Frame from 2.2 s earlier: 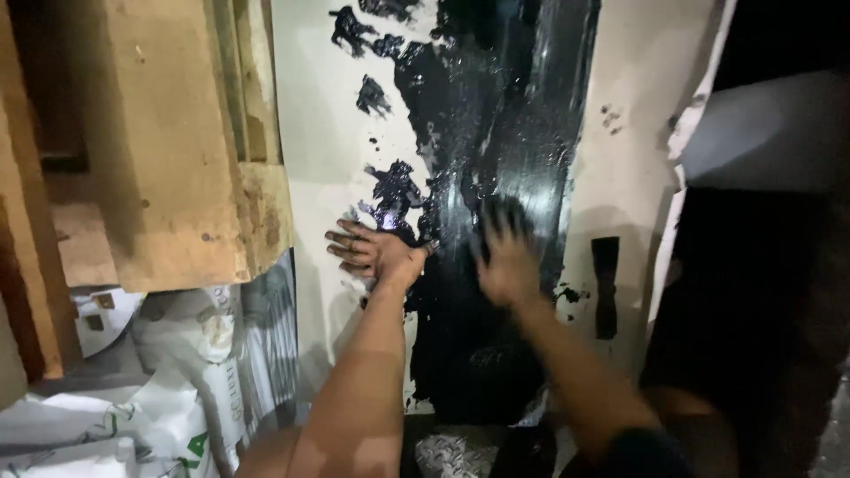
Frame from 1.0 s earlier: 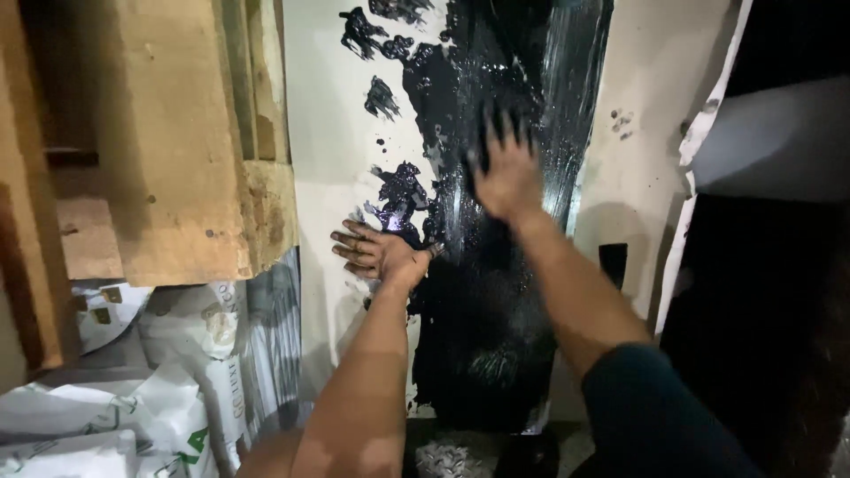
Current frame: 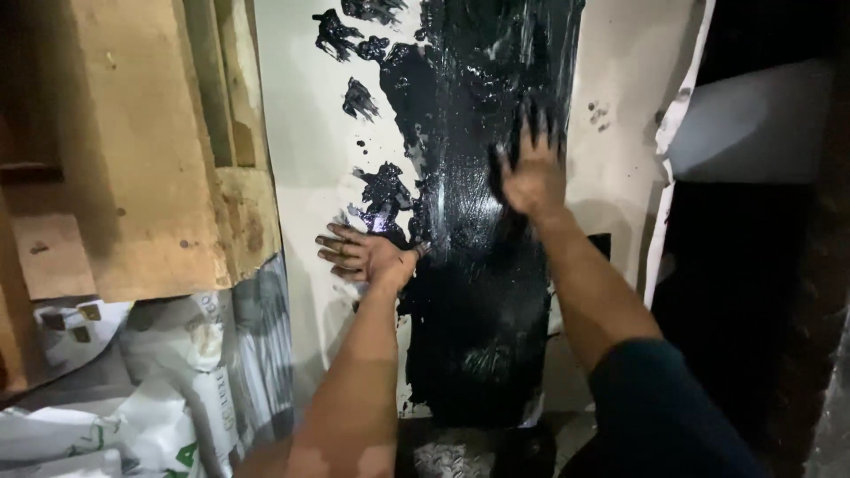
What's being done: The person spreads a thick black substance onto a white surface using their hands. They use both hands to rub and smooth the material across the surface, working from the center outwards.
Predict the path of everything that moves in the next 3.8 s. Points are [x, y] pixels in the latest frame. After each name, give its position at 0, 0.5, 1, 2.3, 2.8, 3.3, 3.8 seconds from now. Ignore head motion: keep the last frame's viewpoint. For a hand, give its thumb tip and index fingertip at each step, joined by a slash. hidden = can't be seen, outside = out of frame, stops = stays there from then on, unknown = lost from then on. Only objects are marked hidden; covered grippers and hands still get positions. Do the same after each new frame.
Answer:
small black ink-soaked rag: [533, 127] [543, 118] [501, 131] [509, 295] [473, 290] [529, 344] [524, 332]
left hand: [416, 252]/[329, 228] [420, 254]/[333, 230] [415, 244]/[331, 223] [398, 259]/[370, 246] [364, 265]/[302, 214] [411, 279]/[360, 233] [419, 294]/[372, 247]
right hand: [496, 160]/[520, 122] [496, 164]/[521, 130] [464, 158]/[485, 124] [505, 326]/[526, 291] [454, 314]/[477, 274] [504, 355]/[541, 333] [506, 344]/[538, 319]

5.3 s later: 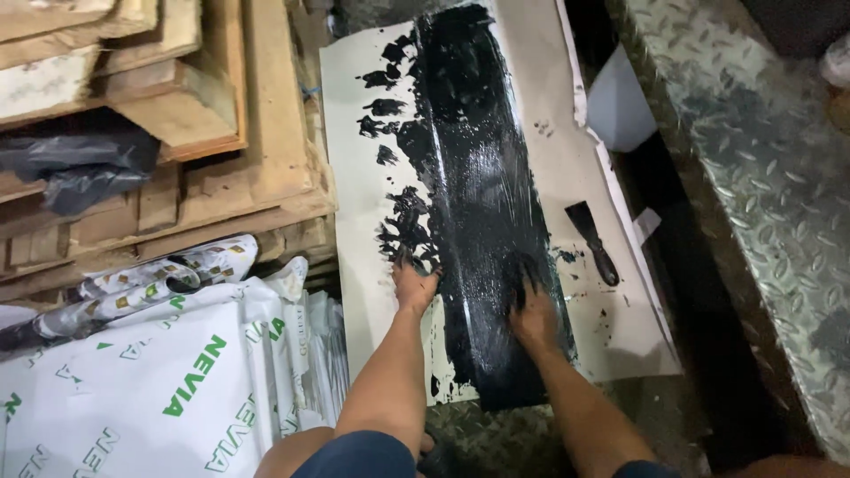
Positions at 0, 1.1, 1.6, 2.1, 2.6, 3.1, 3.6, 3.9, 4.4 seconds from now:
small black ink-soaked rag: [526, 279] [516, 273] [519, 273] [590, 280] [527, 279] [523, 275] [509, 205] [496, 177] [473, 80]
left hand: [444, 265]/[409, 254] [437, 266]/[442, 272] [442, 257]/[438, 257] [444, 262]/[437, 255] [441, 266]/[438, 259] [419, 266]/[408, 268] [426, 211]/[382, 207] [439, 179]/[402, 188] [441, 195]/[385, 189]
right hand: [509, 307]/[521, 275] [511, 309]/[513, 274] [517, 310]/[519, 276] [574, 298]/[593, 275] [523, 315]/[522, 281] [514, 307]/[520, 275] [499, 234]/[504, 205] [495, 203]/[492, 173] [471, 100]/[468, 82]

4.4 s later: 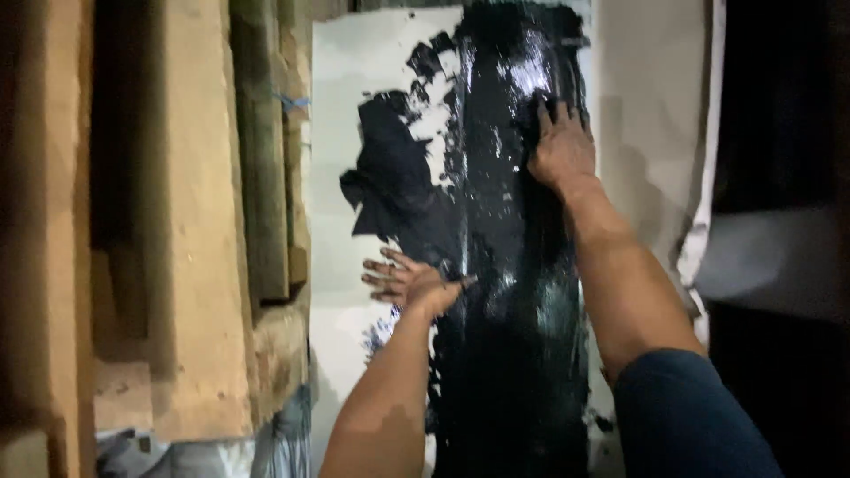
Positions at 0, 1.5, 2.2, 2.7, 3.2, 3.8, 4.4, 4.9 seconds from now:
small black ink-soaked rag: [549, 116] [482, 40] [479, 69] [470, 53] [486, 41] [552, 35] [491, 40] [537, 58]
left hand: [455, 271]/[381, 246] [477, 277]/[392, 248] [478, 280]/[390, 256] [474, 284]/[388, 254] [473, 277]/[387, 257] [479, 277]/[393, 258] [475, 277]/[388, 258] [475, 284]/[389, 254]
right hand: [537, 150]/[539, 111] [469, 91]/[477, 47] [473, 111]/[475, 86] [469, 96]/[473, 82] [496, 87]/[495, 46] [532, 77]/[543, 40] [502, 74]/[494, 42] [513, 106]/[521, 75]

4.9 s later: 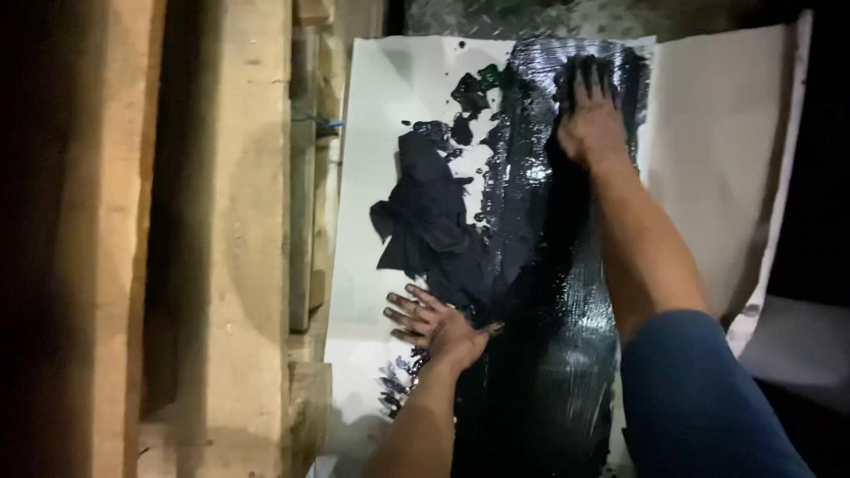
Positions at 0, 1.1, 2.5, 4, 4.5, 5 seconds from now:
small black ink-soaked rag: [586, 80] [551, 105] [582, 98] [559, 81] [559, 126] [546, 195]
left hand: [493, 324]/[407, 284] [490, 327]/[407, 285] [487, 317]/[399, 284] [490, 319]/[403, 281] [474, 316]/[400, 282] [486, 317]/[421, 292]
right hand: [552, 129]/[564, 95] [535, 151]/[554, 121] [537, 147]/[567, 110] [522, 125]/[545, 97] [524, 178]/[544, 133] [528, 231]/[547, 199]

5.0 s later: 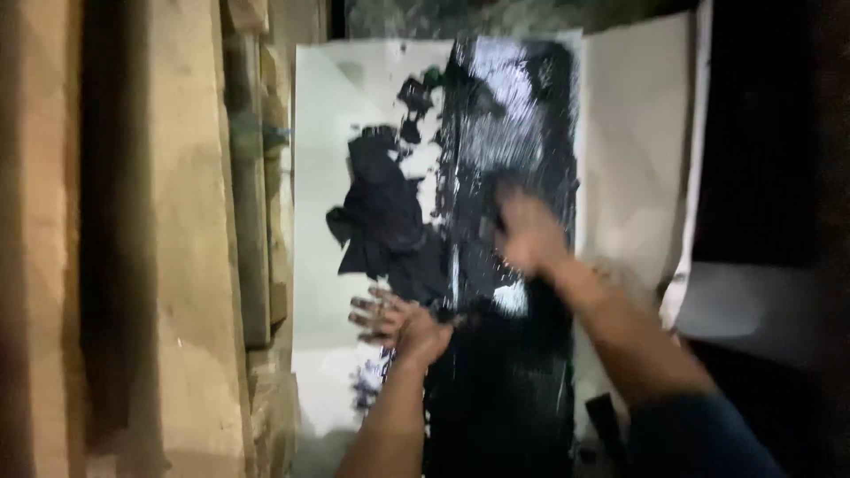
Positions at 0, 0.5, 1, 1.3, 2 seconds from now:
small black ink-soaked rag: [505, 193] [525, 221] [547, 276] [535, 275] [510, 308]
left hand: [460, 318]/[395, 299] [459, 318]/[375, 293] [455, 325]/[374, 298] [459, 324]/[376, 297] [462, 302]/[376, 281]
right hand: [491, 228]/[506, 198] [497, 255]/[513, 216] [514, 307]/[536, 266] [508, 304]/[523, 262] [500, 341]/[500, 293]

